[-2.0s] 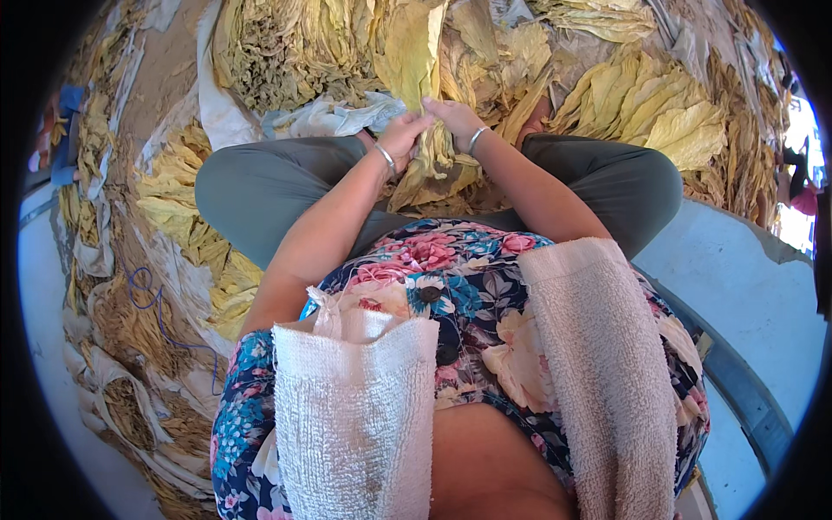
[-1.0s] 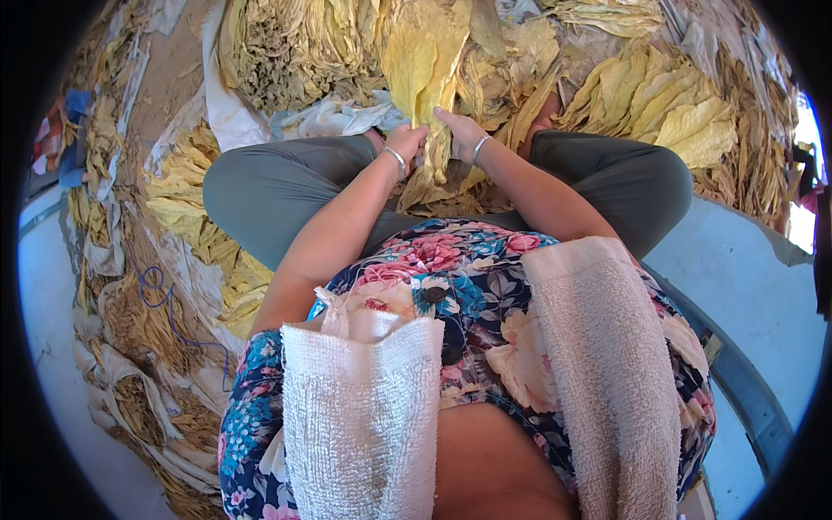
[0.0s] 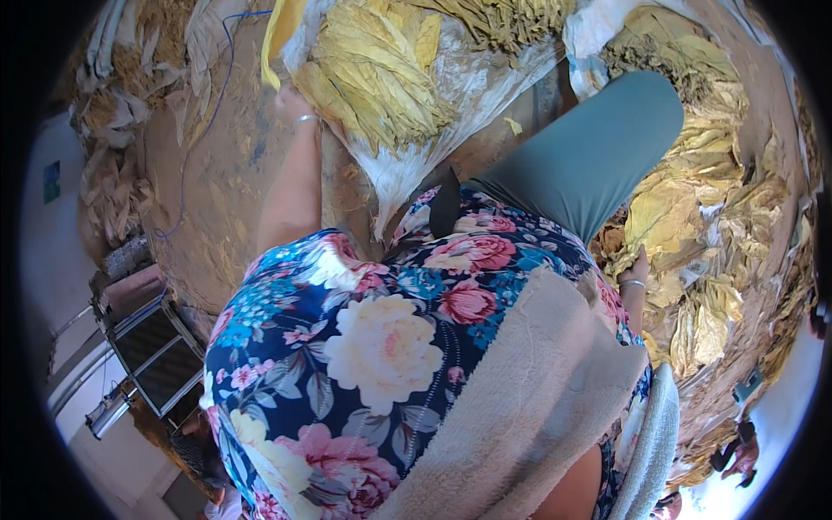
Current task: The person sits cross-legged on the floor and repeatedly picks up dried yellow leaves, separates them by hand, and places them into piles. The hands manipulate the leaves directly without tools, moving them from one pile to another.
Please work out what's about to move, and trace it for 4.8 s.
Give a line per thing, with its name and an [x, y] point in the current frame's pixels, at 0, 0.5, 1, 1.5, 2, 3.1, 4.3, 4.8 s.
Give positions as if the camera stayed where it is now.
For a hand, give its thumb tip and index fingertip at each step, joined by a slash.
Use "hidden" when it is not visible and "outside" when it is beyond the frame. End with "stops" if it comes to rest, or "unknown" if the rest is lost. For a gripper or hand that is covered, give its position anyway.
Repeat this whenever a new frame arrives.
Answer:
bunch of dried yellow leaves: [659, 214] [666, 229] [677, 231] [676, 231] [675, 217] [680, 200] [672, 195] [681, 185]
narrow dried yellow leaf: [276, 36] [264, 94] [301, 58] [310, 60] hidden hidden hidden hidden
left hand: [287, 88]/[291, 83] [285, 96]/[293, 92] [351, 104]/[357, 107] [338, 81]/[337, 88] [678, 198]/[677, 187] [632, 205]/[627, 202] [637, 187]/[637, 185] [639, 180]/[635, 176]
right hand: [640, 243]/[630, 237] [646, 250]/[635, 244] [649, 253]/[639, 248] [651, 241]/[642, 241] [650, 225]/[642, 222] [648, 219]/[634, 210] [629, 230]/[620, 224] [627, 235]/[619, 232]

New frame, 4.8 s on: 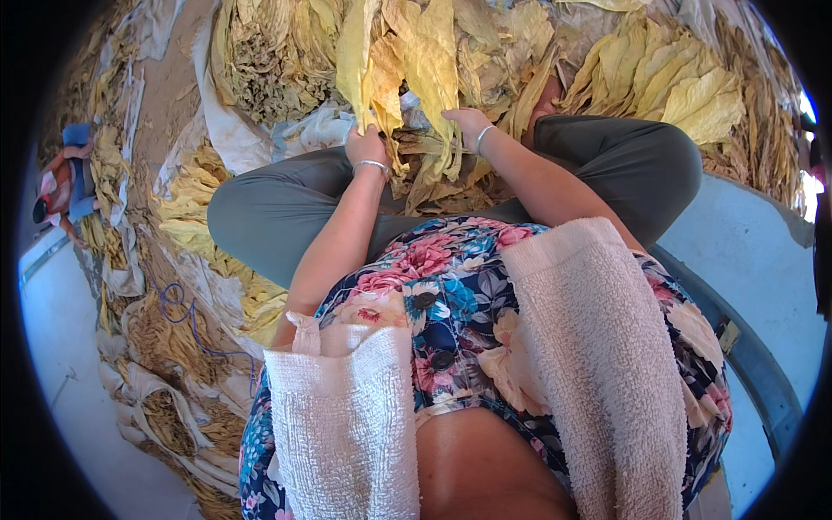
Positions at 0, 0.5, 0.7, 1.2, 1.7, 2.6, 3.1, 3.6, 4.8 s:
bunch of dried yellow leaves: [370, 68] [386, 67] [390, 73] [364, 75] [374, 71] [381, 72] [361, 83] [371, 73] [374, 74]
broad dried yellow leaf: [430, 58] [431, 72] [430, 75] [441, 59] [415, 65] [426, 68] outside [701, 105] [700, 100]
left hand: [373, 123]/[373, 121] [398, 134]/[397, 145] [403, 138]/[406, 147] [361, 126]/[365, 124] [386, 132]/[388, 127] [398, 141]/[397, 151] [348, 115]/[353, 126] [355, 110]/[361, 122] [378, 123]/[390, 133]
right hand: [442, 113]/[446, 113] [435, 117]/[437, 116] [429, 122]/[432, 119] [452, 112]/[449, 116] [398, 122]/[395, 130] [426, 131]/[422, 138] [579, 3]/[573, 21] [659, 126]/[651, 124] [402, 118]/[410, 115]

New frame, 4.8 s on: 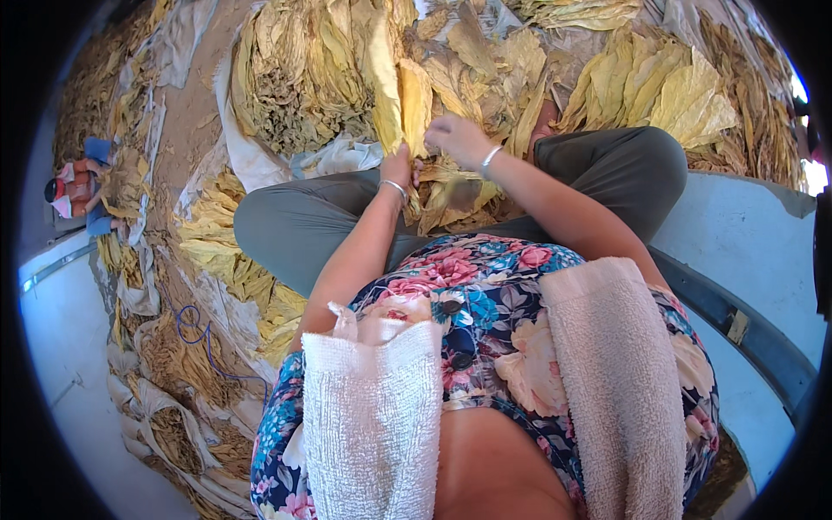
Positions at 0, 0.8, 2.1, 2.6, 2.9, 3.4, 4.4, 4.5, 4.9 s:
bunch of dried yellow leaves: [399, 97] [405, 117] [417, 104] [415, 108] [413, 109] [418, 100] [416, 99] [413, 94] [364, 83]
pale dried yellow leaf: hidden [431, 81] outside outside outside outside stops
left hand: [402, 143]/[414, 153] [429, 160]/[439, 164] [422, 150]/[423, 158] [429, 155]/[432, 163] [432, 158]/[435, 165] [430, 147]/[434, 155] [427, 143]/[432, 152] [417, 134]/[423, 143] [351, 135]/[357, 141]
right hand: [426, 134]/[433, 133] [431, 142]/[432, 132] outside outside outside [499, 21]/[498, 19] [553, 13]/[552, 11] [550, 19]/[548, 16] [459, 73]/[454, 75]

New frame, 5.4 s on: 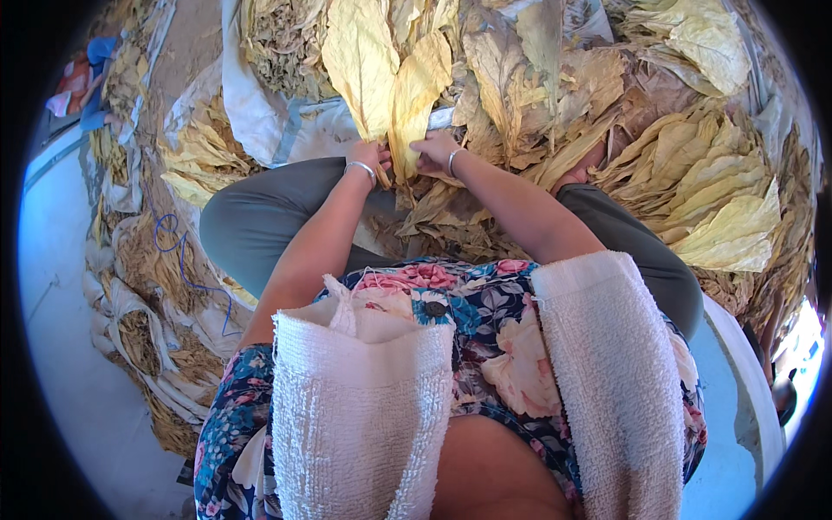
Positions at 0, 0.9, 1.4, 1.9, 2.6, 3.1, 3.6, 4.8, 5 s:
bunch of dried yellow leaves: [387, 81] [405, 71] [219, 207] [249, 343] [296, 326] [297, 310] [306, 312] hidden hidden
left hand: [376, 143]/[379, 141] [421, 148]/[429, 154] [218, 238]/[226, 215] [267, 332]/[269, 328] [325, 314]/[327, 318] [337, 297]/[329, 300] [344, 301]/[344, 301] [348, 85]/[355, 81] [345, 93]/[351, 91]
right hand: [411, 144]/[415, 146] [411, 107]/[418, 95] [437, 105]/[436, 110] [459, 150]/[459, 155] [440, 184]/[445, 182] [450, 185]/[455, 182] [470, 176]/[474, 172] [466, 47]/[471, 45] [452, 35]/[473, 33]

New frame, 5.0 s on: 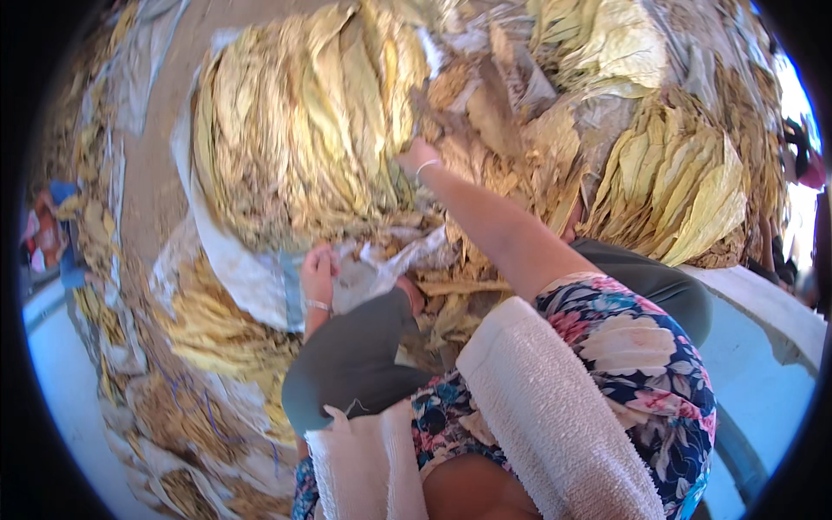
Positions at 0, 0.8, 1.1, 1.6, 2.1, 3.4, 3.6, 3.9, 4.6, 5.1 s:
bunch of golden dried leaves: [400, 81] [393, 74] [392, 81] [443, 97] [461, 102] [436, 133] [420, 150] [421, 145] [417, 157] [416, 161]
golden dried leaf: hidden hidden hidden hidden hidden [491, 92] [503, 93] [623, 7] [640, 21] [610, 14]
left hand: [325, 253]/[329, 248] [325, 247]/[329, 240] [324, 247]/[329, 240] [320, 238]/[325, 231] [347, 199]/[349, 192] [421, 201]/[428, 216] [433, 210]/[429, 219] [429, 209]/[423, 217] [426, 218]/[421, 223] [428, 216]/[423, 222]
right hand: [399, 158]/[415, 147] [376, 157]/[390, 151] [387, 145]/[399, 139] [478, 150]/[474, 148] [479, 191]/[474, 193] [496, 191]/[498, 192] [498, 177]/[501, 179] [590, 91]/[607, 62] [607, 41]/[610, 34] [571, 38]/[570, 37]

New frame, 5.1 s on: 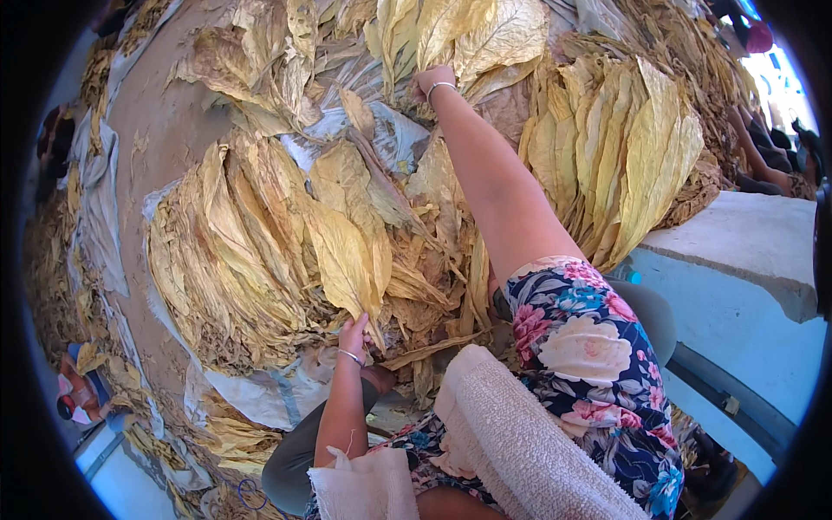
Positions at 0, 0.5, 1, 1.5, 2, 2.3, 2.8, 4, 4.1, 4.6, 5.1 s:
bunch of golden dried leaves: [348, 260] [343, 255] [310, 259] [290, 276] [323, 281] [333, 298] [376, 323] [235, 426] [224, 459] outside [392, 500]
slender folded yellow leaf: [416, 286] [416, 286] [385, 264] [350, 252] [347, 290] [355, 314] hidden hidden hidden hidden hidden
left hand: [365, 312]/[364, 316] [355, 310]/[360, 310] [327, 312]/[330, 319] [311, 322]/[320, 333] [362, 338]/[367, 337] [368, 353]/[372, 359] [367, 408]/[366, 412] [235, 478]/[240, 477] [243, 506]/[252, 503] outside [401, 480]/[403, 474]
right hand: [421, 79]/[421, 77] [436, 144]/[431, 139] [416, 274]/[424, 263] [376, 280]/[386, 285] [367, 332]/[370, 328] [352, 310]/[346, 309] [400, 238]/[386, 232] [436, 206]/[435, 197] [420, 219]/[417, 215] [389, 245]/[391, 252] [386, 315]/[388, 314]

